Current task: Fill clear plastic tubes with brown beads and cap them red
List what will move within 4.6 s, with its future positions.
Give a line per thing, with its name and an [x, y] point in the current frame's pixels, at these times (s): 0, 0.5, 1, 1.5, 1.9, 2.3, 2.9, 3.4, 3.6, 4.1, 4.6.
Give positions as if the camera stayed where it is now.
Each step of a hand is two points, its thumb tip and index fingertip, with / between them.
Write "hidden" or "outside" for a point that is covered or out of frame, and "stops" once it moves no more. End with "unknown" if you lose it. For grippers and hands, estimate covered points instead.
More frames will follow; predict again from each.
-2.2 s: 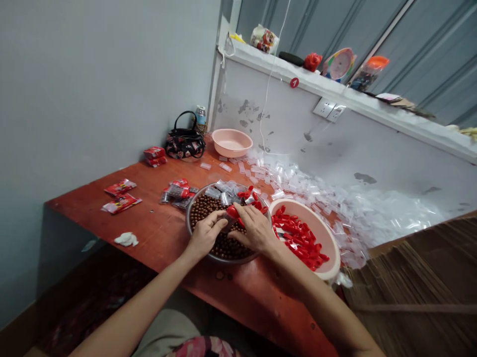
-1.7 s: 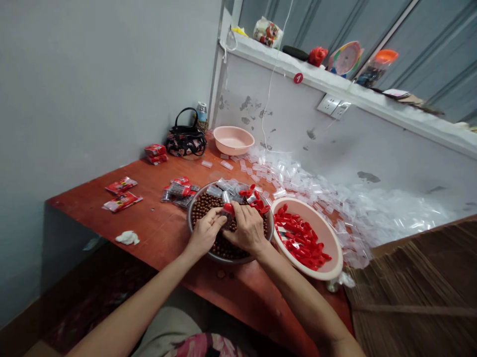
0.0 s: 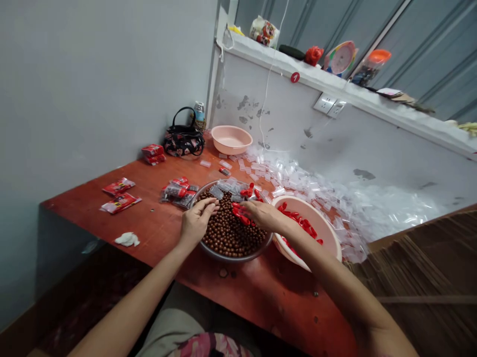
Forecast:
red plastic cap: hidden hidden hidden hidden hidden [253, 206] [233, 221] [239, 208] [235, 210] [231, 217] [228, 210]
left hand: [214, 204]/[216, 200] [214, 205]/[216, 201] [232, 219]/[235, 210] [229, 217]/[231, 207] [229, 216]/[231, 207] [229, 216]/[231, 207] [231, 222]/[236, 214] [234, 222]/[237, 215] stops
right hand: [248, 213]/[242, 207] [234, 226]/[230, 220] [239, 224]/[238, 209] [247, 215]/[241, 198] [246, 225]/[249, 220] [252, 209]/[249, 204] [248, 226]/[234, 216] [247, 218]/[243, 208] [244, 220]/[238, 211] [240, 227]/[237, 223] [239, 226]/[226, 210]

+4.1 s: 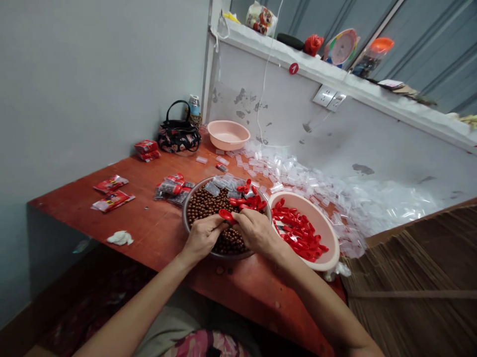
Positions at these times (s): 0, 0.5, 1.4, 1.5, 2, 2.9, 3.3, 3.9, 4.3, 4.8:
clear plastic tube: [223, 224] [221, 217] [217, 205] [197, 186] [150, 209] stops
red plastic cap: [226, 215] [224, 207] [220, 195] [200, 179] [162, 209] stops
clear plastic tube: hidden hidden hidden hidden hidden [226, 216] [230, 209] [226, 210] [226, 207] [222, 205]
left hand: [226, 225]/[233, 218] [227, 223]/[232, 216] [214, 205]/[214, 196] [197, 189]/[195, 181] [191, 198]/[190, 189] [200, 203]/[204, 193] [225, 214]/[226, 200] [224, 215]/[226, 206] [220, 208]/[224, 199] [224, 208]/[223, 199]
right hand: [235, 225]/[232, 220] [233, 224]/[219, 208] [228, 219]/[239, 184] [246, 205]/[253, 182] [212, 191]/[215, 184] [225, 224]/[221, 212] [233, 221]/[228, 205] [252, 206]/[248, 195] [264, 209]/[259, 207] [251, 212]/[248, 213]

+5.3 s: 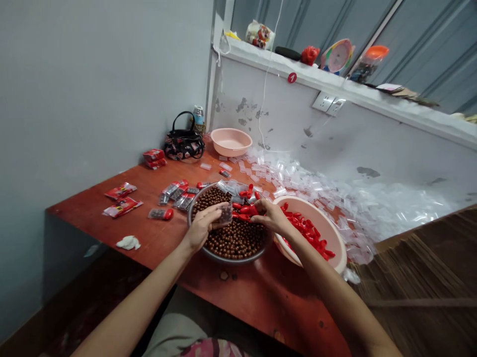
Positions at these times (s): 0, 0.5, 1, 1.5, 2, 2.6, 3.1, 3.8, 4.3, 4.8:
clear plastic tube: [223, 214] [233, 217] [229, 214] [229, 213] [229, 214] [231, 220] [224, 212] [227, 218] [212, 202] hidden
red plastic cap: [252, 210] [246, 209] [246, 211] [243, 211] [241, 208] [238, 216] [230, 208] [232, 215] [215, 194] hidden
left hand: [222, 210]/[228, 204] [230, 220]/[235, 209] [228, 217]/[232, 206] [227, 218]/[231, 205] [229, 218]/[233, 208] [228, 223]/[234, 215] [224, 215]/[226, 206] [227, 221]/[233, 212] [207, 203]/[207, 193] unknown
right hand: [251, 219]/[253, 207] [251, 213]/[245, 202] [250, 218]/[245, 206] [246, 217]/[243, 207] [243, 213]/[241, 201] [239, 229]/[242, 220] [231, 216]/[228, 203] [234, 215]/[229, 215] [225, 195]/[223, 191] [220, 187]/[219, 179]

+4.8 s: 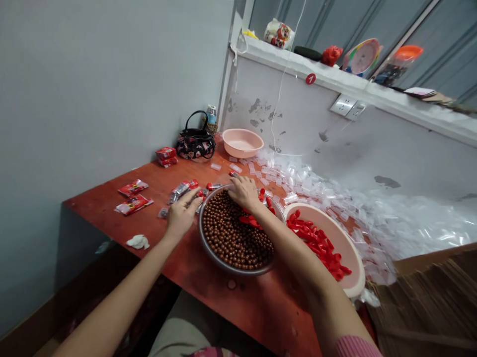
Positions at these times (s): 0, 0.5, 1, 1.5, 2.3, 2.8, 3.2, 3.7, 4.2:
clear plastic tube: hidden hidden [245, 223] [248, 230] [248, 226] [241, 217] [243, 221] [249, 228] [247, 235]
right hand: [232, 190]/[231, 182] [247, 239]/[240, 235] [248, 234]/[244, 214] [253, 236]/[248, 220] [253, 233]/[250, 224] [269, 220]/[267, 219] [257, 226]/[255, 223] [261, 229]/[256, 222] [254, 235]/[255, 237]

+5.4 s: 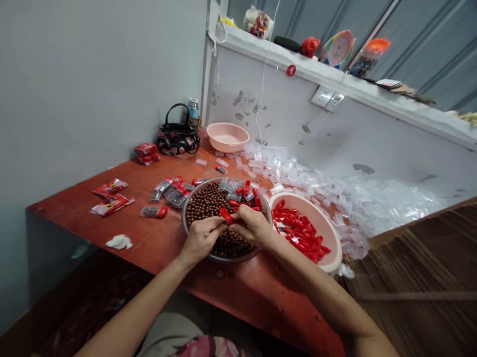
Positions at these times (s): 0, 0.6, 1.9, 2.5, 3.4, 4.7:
clear plastic tube: [224, 222] [225, 216] [155, 196] [154, 204] stops
red plastic cap: [225, 214] [230, 208] hidden [142, 207] stops
left hand: [227, 225]/[232, 220] [223, 216]/[227, 209] [182, 192]/[181, 183] [219, 215]/[223, 204] [222, 217]/[226, 209] [228, 219]/[232, 210]
right hand: [232, 228]/[235, 223] [227, 231]/[226, 198] [225, 185]/[218, 183] [239, 217]/[235, 217] [231, 223]/[229, 207] [250, 218]/[245, 212]

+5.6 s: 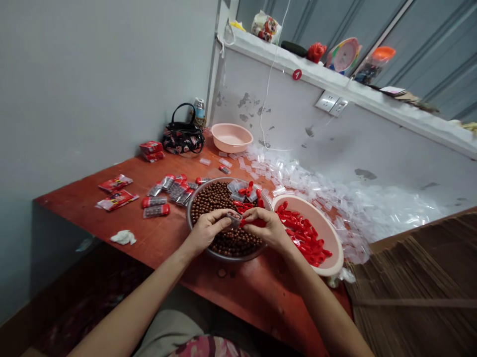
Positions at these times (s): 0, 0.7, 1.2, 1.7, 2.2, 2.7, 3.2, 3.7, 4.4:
clear plastic tube: [234, 220] [236, 218] [232, 217] [228, 215] [232, 219] [233, 226] [210, 197] hidden hidden
red plastic cap: [244, 221] [244, 215] [234, 219] [237, 211] [241, 215] [237, 219] [215, 190] hidden hidden
left hand: [232, 219]/[238, 214] [235, 221]/[240, 214] [232, 225]/[238, 221] [229, 216]/[232, 207] [232, 219]/[236, 212] [233, 222]/[240, 215] [209, 198]/[209, 188] [213, 205]/[215, 194] [235, 217]/[237, 210]
right hand: [246, 226]/[246, 224] [248, 222]/[242, 208] [242, 225]/[232, 216] [254, 217]/[250, 209] [257, 214]/[253, 214] [240, 219]/[233, 221] [239, 196]/[236, 190] [230, 186]/[228, 188] [248, 218]/[245, 215]

